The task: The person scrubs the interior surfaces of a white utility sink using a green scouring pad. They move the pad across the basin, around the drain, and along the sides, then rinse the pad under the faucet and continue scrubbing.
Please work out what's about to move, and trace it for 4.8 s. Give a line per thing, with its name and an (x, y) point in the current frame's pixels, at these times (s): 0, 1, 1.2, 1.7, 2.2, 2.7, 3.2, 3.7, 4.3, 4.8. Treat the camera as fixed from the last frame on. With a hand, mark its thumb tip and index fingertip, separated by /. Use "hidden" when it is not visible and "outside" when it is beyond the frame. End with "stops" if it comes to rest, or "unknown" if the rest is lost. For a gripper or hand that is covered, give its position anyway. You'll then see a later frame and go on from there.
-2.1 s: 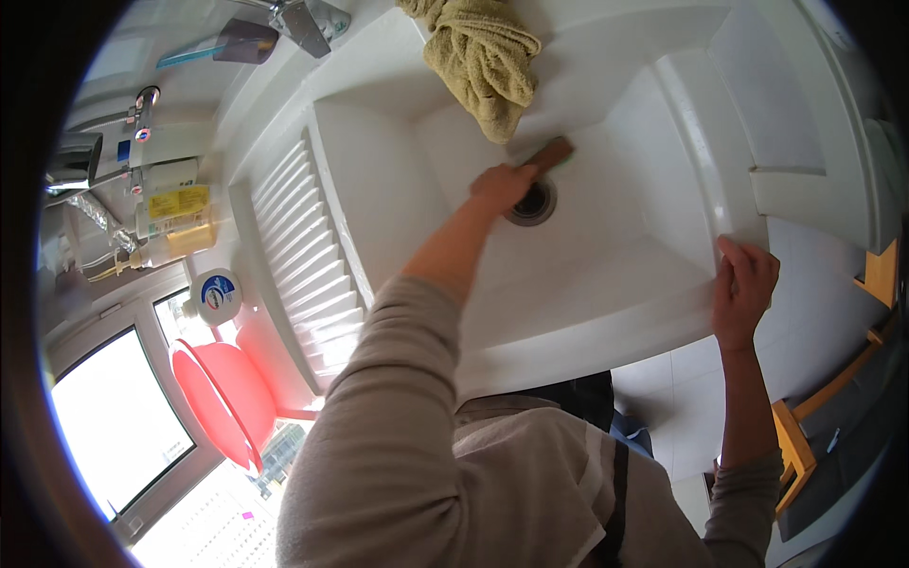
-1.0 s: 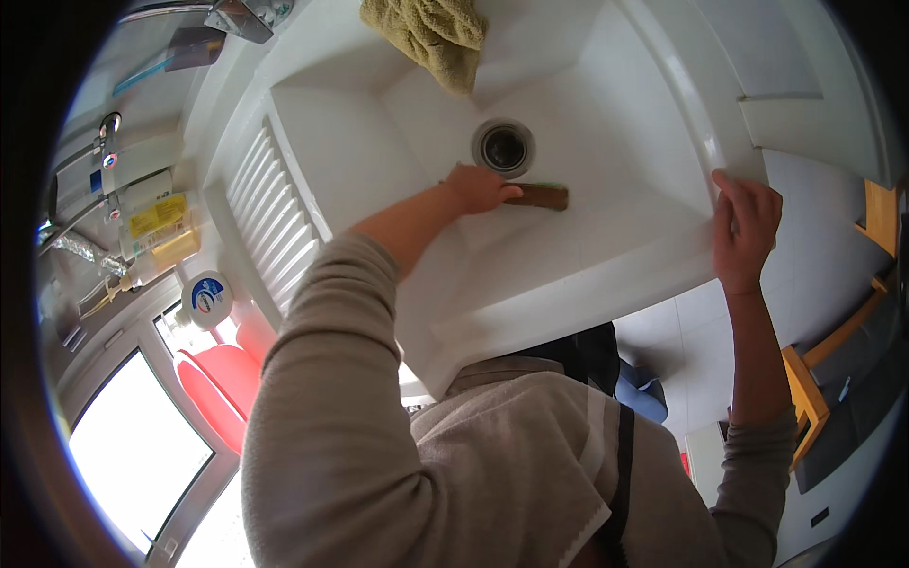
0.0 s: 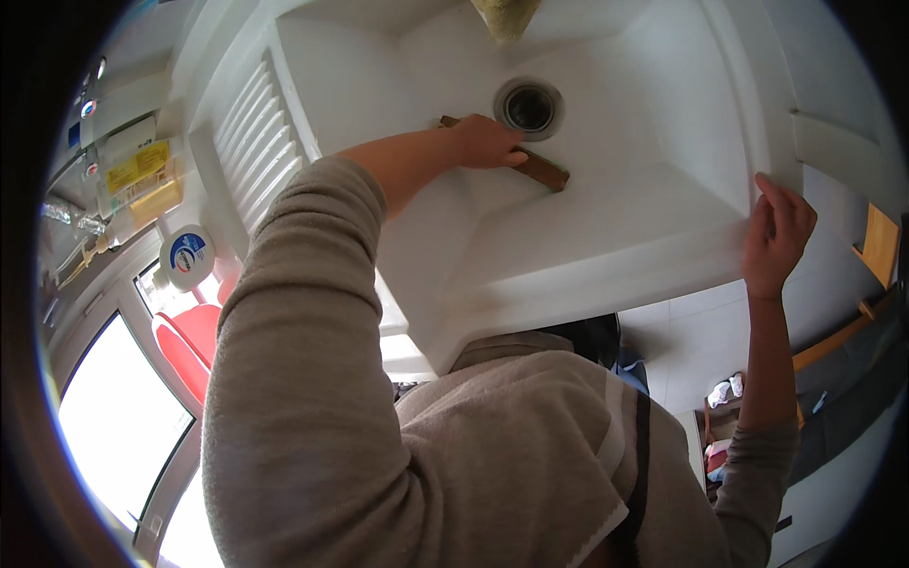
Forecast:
wooden scrub brush with green bristles: (517, 158) (630, 224) (628, 188) (635, 198) (654, 216) (637, 206) (635, 192) (658, 223) (637, 190) (645, 222)
left hand: (527, 157)/(509, 147) (644, 216)/(616, 219) (650, 183)/(617, 193) (659, 195)/(627, 202) (675, 214)/(641, 217) (664, 201)/(636, 202) (661, 184)/(632, 204) (683, 224)/(640, 229) (656, 188)/(622, 209) (664, 213)/(625, 235)
right hand: (764, 199)/(758, 178) (761, 203)/(756, 183) (760, 202)/(755, 182) (757, 205)/(753, 184) (750, 206)/(745, 184) (695, 205)/(681, 199) (692, 195)/(688, 193) (717, 221)/(712, 219) (680, 184)/(681, 185) (696, 213)/(695, 213)

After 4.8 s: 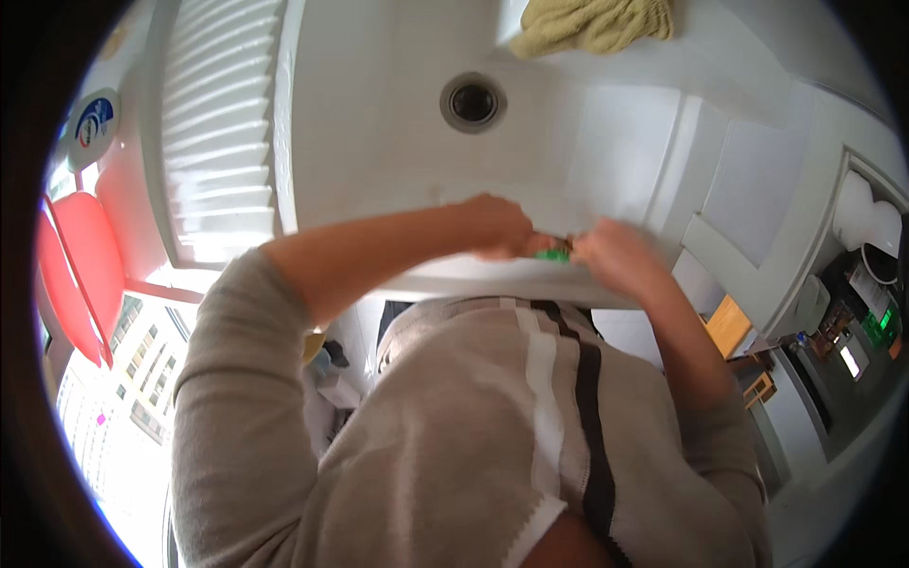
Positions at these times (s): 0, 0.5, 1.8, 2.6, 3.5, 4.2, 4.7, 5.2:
wooden scrub brush with green bristles: (531, 239) (519, 208) (474, 195) (481, 207) (507, 217) (513, 233) (497, 207) (489, 209)
left hand: (553, 239)/(508, 242) (542, 215)/(501, 224) (489, 194)/(458, 204) (504, 214)/(470, 218) (522, 224)/(489, 219) (530, 241)/(494, 233) (510, 215)/(475, 216) (501, 214)/(468, 215)
right hand: (578, 248)/(576, 247) (571, 226)/(570, 229) (517, 206)/(519, 209) (536, 232)/(536, 233) (549, 232)/(548, 222) (557, 252)/(561, 242) (526, 224)/(531, 216) (521, 224)/(528, 215)

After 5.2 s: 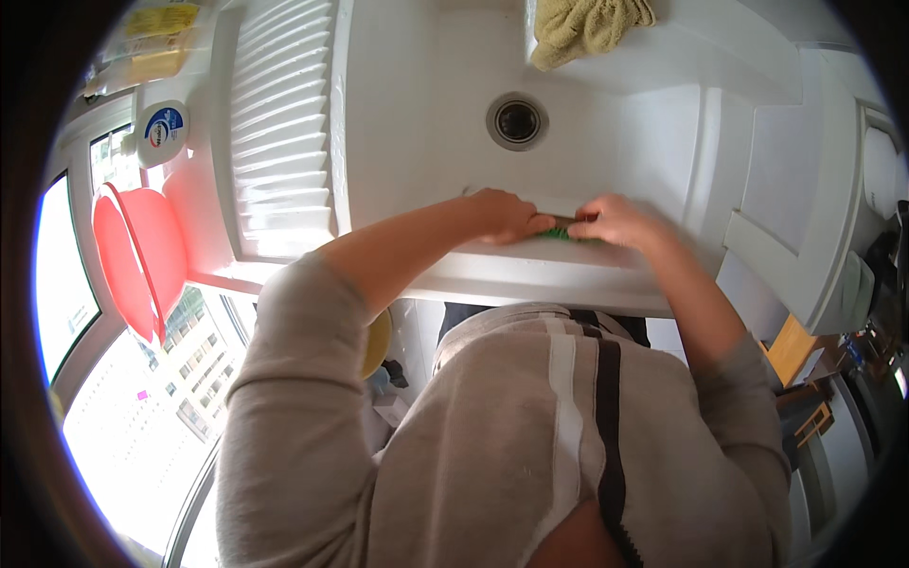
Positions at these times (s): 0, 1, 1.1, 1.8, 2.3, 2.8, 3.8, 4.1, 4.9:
wooden scrub brush with green bristles: (540, 220) (481, 211) (477, 211) (443, 221) (455, 224) (448, 232) (474, 230) (471, 235) (397, 220)
left hand: (550, 222)/(520, 226) (371, 142)/(377, 132) (373, 144)/(376, 133) (387, 137)/(384, 130) (380, 183)/(380, 149) (368, 178)/(376, 154) (364, 179)/(377, 155) (364, 181)/(376, 156) (349, 175)/(347, 133)
right hand: (569, 233)/(577, 227) (470, 201)/(461, 208) (466, 196)/(455, 206) (447, 247)/(435, 214) (450, 238)/(458, 218) (451, 256)/(414, 251) (447, 223)/(443, 216) (433, 232)/(442, 239) (386, 167)/(389, 181)

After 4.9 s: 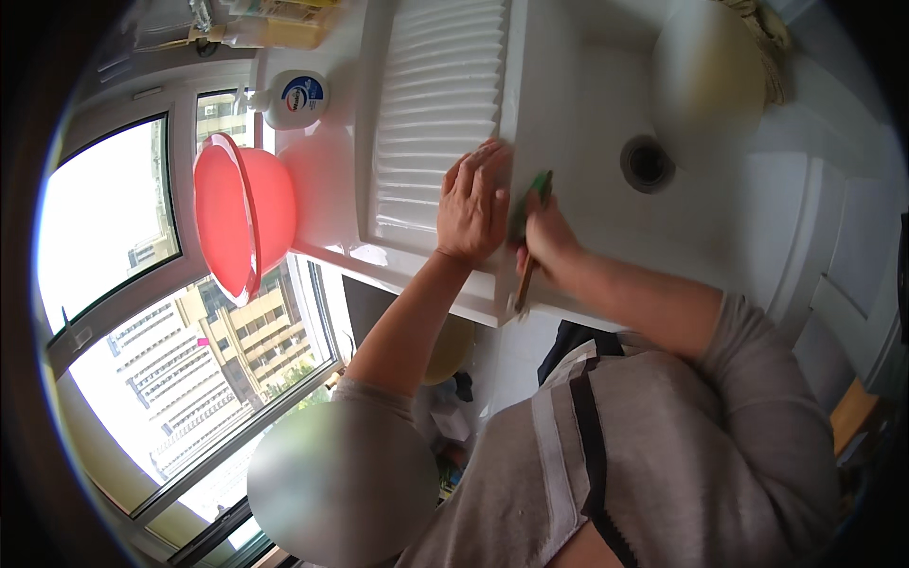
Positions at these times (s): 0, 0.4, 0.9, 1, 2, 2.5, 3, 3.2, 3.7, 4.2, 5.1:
wooden scrub brush with green bristles: (533, 239) (543, 186) (553, 173) (543, 209) (566, 101) (576, 89) (545, 61) (568, 65) (518, 37) (561, 59) (541, 58)
left hand: (501, 189)/(505, 149) (502, 187)/(502, 149) (497, 184)/(499, 151) (495, 186)/(497, 153) (509, 106)/(535, 64) (507, 106)/(537, 66) (510, 104)/(538, 63) (513, 105)/(534, 59) (507, 101)/(517, 49) (519, 92)/(515, 38) (481, 36)/(488, 13)
right hand: (531, 188)/(527, 201) (529, 146)/(547, 145) (539, 146)/(565, 137) (529, 176)/(556, 157) (569, 70)/(563, 66) (574, 65)/(576, 58) (545, 50)/(545, 30) (559, 48)/(563, 29) (516, 30)/(523, 8) (556, 44)/(560, 28) (521, 62)/(519, 30)

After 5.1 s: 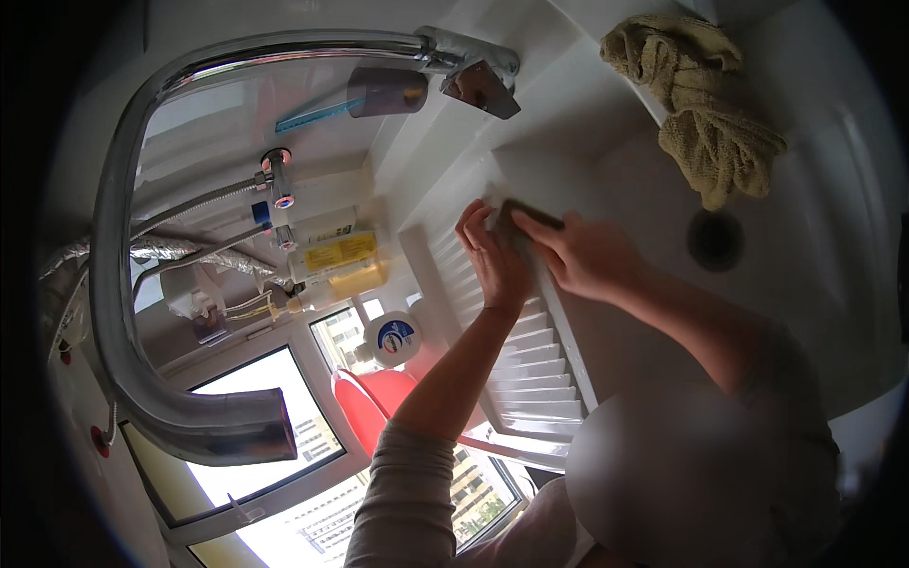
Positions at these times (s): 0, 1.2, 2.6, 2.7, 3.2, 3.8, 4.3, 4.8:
wooden scrub brush with green bristles: (557, 233) (626, 198) (664, 197) (666, 191) (676, 210) (680, 230) (669, 206) (642, 183)
left hand: (499, 235)/(490, 211) (527, 221)/(524, 197) (524, 215)/(525, 196) unknown
right hand: (542, 249)/(521, 219) (617, 195)/(605, 170) (655, 184)/(649, 149) (661, 176)/(654, 142) (667, 181)/(666, 150) (670, 209)/(672, 178) (653, 187)/(648, 152) (627, 170)/(644, 149)

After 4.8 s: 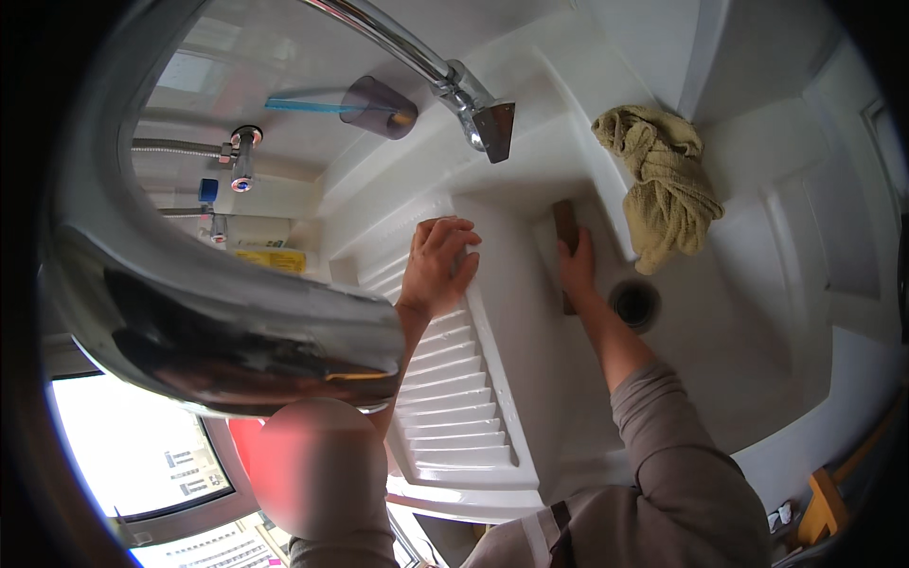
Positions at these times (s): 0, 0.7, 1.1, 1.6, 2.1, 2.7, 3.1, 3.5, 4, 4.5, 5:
wooden scrub brush with green bristles: (570, 253) (555, 207) (557, 195) (561, 200) (565, 200) (553, 196) (577, 275) (634, 291) (588, 229) (591, 173) (591, 129)
right hand: (557, 240)/(576, 223) (537, 192)/(555, 187) (537, 182)/(563, 173) (556, 184)/(563, 185) (563, 178)/(561, 189) (548, 172)/(547, 185) (570, 285)/(584, 260) (636, 298)/(631, 269) (608, 252)/(565, 232) (583, 164)/(592, 145) (573, 95)/(588, 81)

